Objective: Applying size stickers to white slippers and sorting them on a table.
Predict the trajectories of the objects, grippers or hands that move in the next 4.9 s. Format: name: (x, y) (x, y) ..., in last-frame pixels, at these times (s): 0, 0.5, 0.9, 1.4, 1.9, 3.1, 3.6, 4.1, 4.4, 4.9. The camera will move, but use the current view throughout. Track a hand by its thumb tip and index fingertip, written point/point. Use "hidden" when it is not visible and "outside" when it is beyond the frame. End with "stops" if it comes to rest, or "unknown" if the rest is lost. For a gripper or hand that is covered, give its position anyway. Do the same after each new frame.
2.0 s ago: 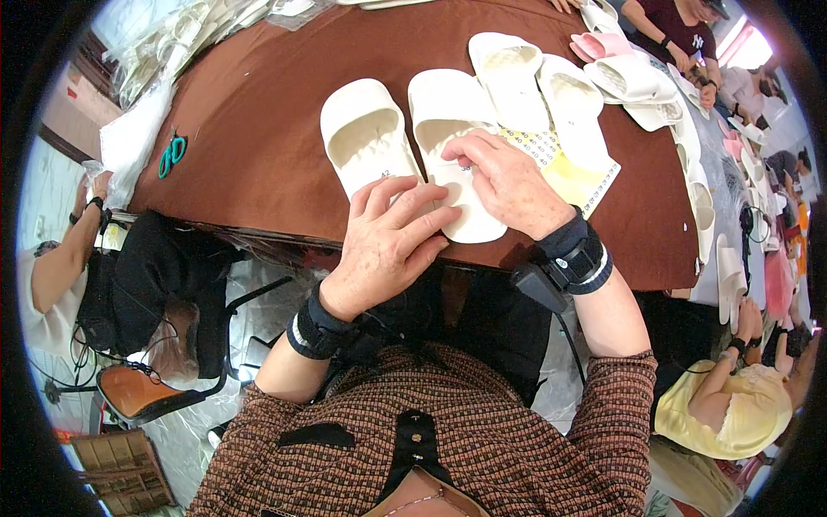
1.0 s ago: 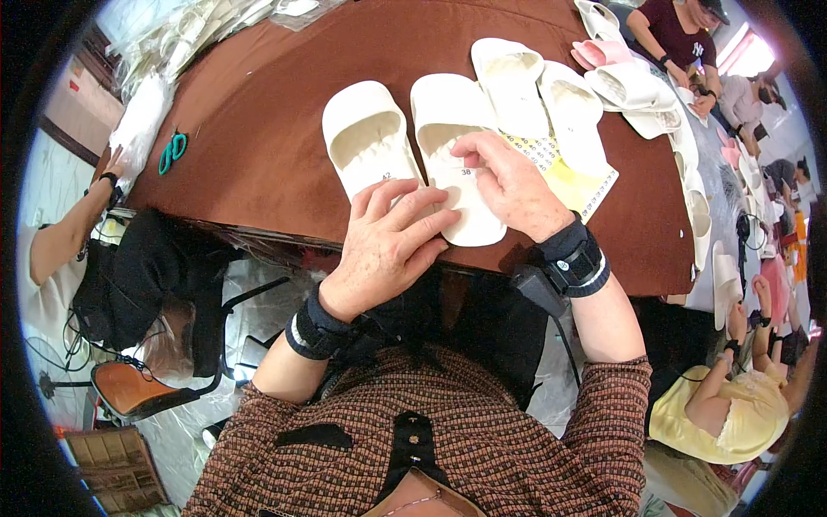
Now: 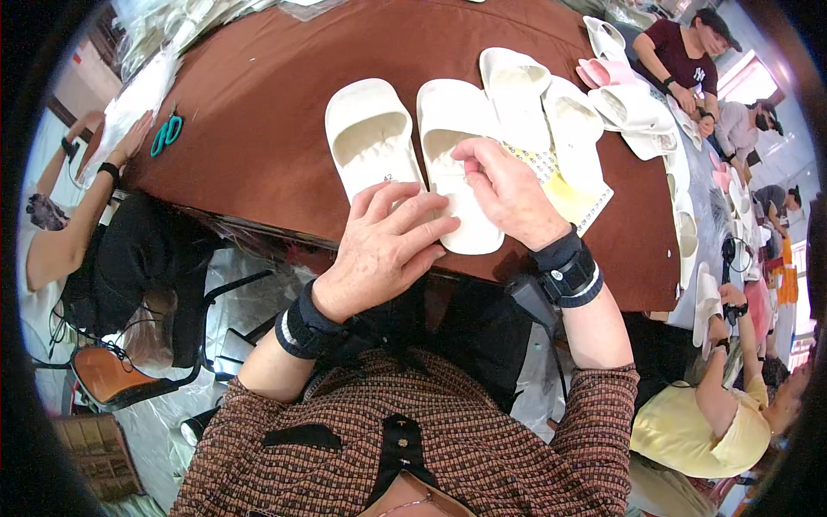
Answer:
small size 38 sticker: hidden hidden hidden hidden (471, 180) (473, 178) (473, 182) (478, 178) (482, 190) (480, 195)
right hand: (472, 170)/(462, 155) (470, 174)/(456, 161) (472, 172)/(458, 160) (479, 173)/(463, 162) (478, 172)/(470, 157) (480, 175)/(473, 159) (481, 181)/(474, 171) (484, 178)/(474, 167) (482, 190)/(474, 173) (483, 195)/(477, 185)

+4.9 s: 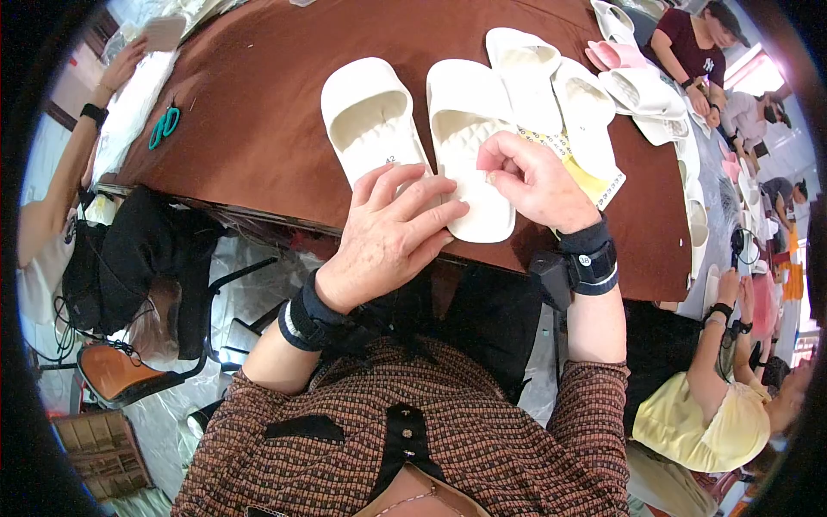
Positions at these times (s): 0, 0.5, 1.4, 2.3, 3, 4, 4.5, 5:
small size 38 sticker: (488, 178) (510, 158) (498, 187) (486, 192) (487, 196) (490, 192) stops
left hand: (436, 236)/(458, 207) (447, 207)/(454, 181) (483, 198)/(483, 183) (452, 217)/(476, 197) (447, 231)/(478, 202) (456, 226)/(481, 200) (321, 148)/(327, 115) (335, 139)/(338, 90)
right hand: (492, 178)/(485, 168) (514, 158)/(510, 134) (511, 183)/(518, 154) (499, 185)/(485, 172) (500, 182)/(488, 168) (496, 174)/(489, 163) (524, 148)/(516, 133) (468, 100)/(462, 73)

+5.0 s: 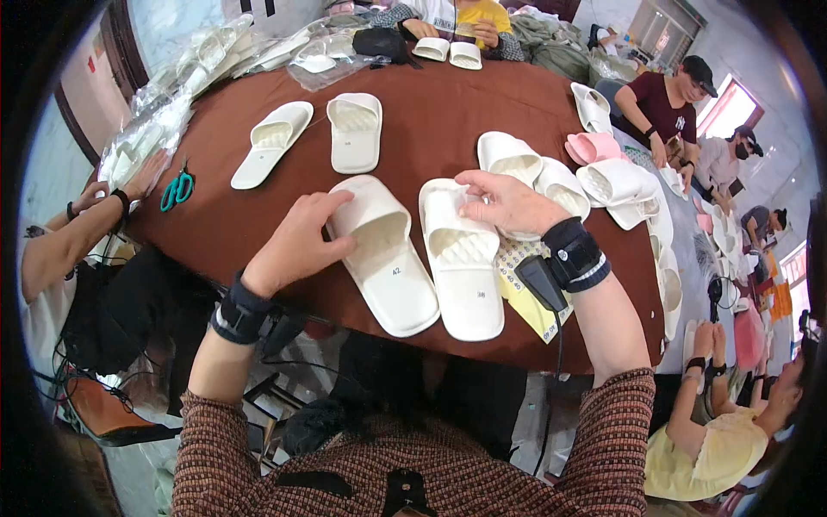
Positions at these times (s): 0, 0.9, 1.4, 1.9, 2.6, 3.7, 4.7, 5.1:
white slipper marked 42: (382, 256) (395, 284) (429, 293) (426, 293) (419, 291) (664, 173) hidden hidden
white slipper marked 38: (463, 258) (510, 287) (505, 294) (488, 294) (475, 291) (668, 235) hidden hidden
white slipper with plastic tie: hidden hidden hidden hidden hidden hidden (268, 91) (289, 98)
left hand: (343, 244)/(346, 197) (364, 326)/(356, 274) (398, 349)/(395, 313) (400, 360)/(407, 334) (388, 353)/(397, 336) (373, 285)/(379, 270) (344, 188)/(337, 173) (316, 141)/(307, 106)
right hand: (460, 213)/(455, 184) (578, 263)/(578, 278) (555, 277)/(551, 289) (529, 283)/(528, 294) (510, 287)/(512, 295) (685, 263)/(677, 259) (552, 238)/(542, 208) (504, 254)/(489, 249)

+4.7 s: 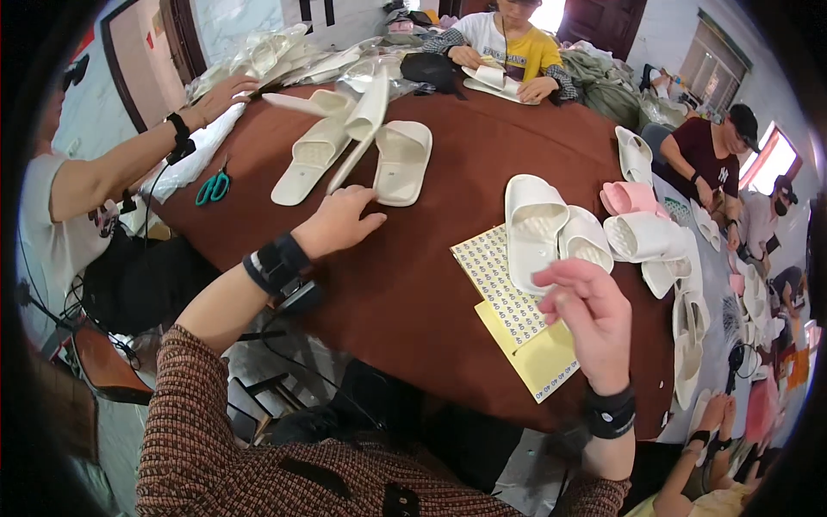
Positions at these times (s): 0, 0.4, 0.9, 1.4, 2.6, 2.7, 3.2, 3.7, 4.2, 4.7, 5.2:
white slipper with plastic tie: (363, 125) (365, 122) (341, 133) (331, 41) (427, 296) (426, 294) (420, 288) (430, 272) (431, 287) (423, 286) (421, 277)
white slipper with plastic tie: (311, 105) (332, 114) (361, 102) (397, 90) (427, 206) (427, 206) (427, 206) (434, 199) (395, 216) (391, 221) (391, 221)
left hand: (375, 210)/(371, 195) (352, 160)/(347, 125) (333, 128)/(318, 122) (262, 66)/(258, 53) (349, 338)/(376, 292) (358, 335)/(379, 279) (397, 274)/(419, 257) (394, 261)/(418, 237) (392, 289)/(405, 245) (391, 289)/(398, 237) (377, 299)/(387, 254)
right hand: (566, 296)/(561, 262) (517, 304)/(502, 296) (541, 278)/(529, 271) (545, 275)/(532, 269) (543, 280)/(531, 274) (541, 281)/(529, 275) (533, 286)/(520, 277) (535, 286)/(525, 261) (534, 288)/(520, 272) (533, 289)/(519, 276) (514, 297)/(507, 285)

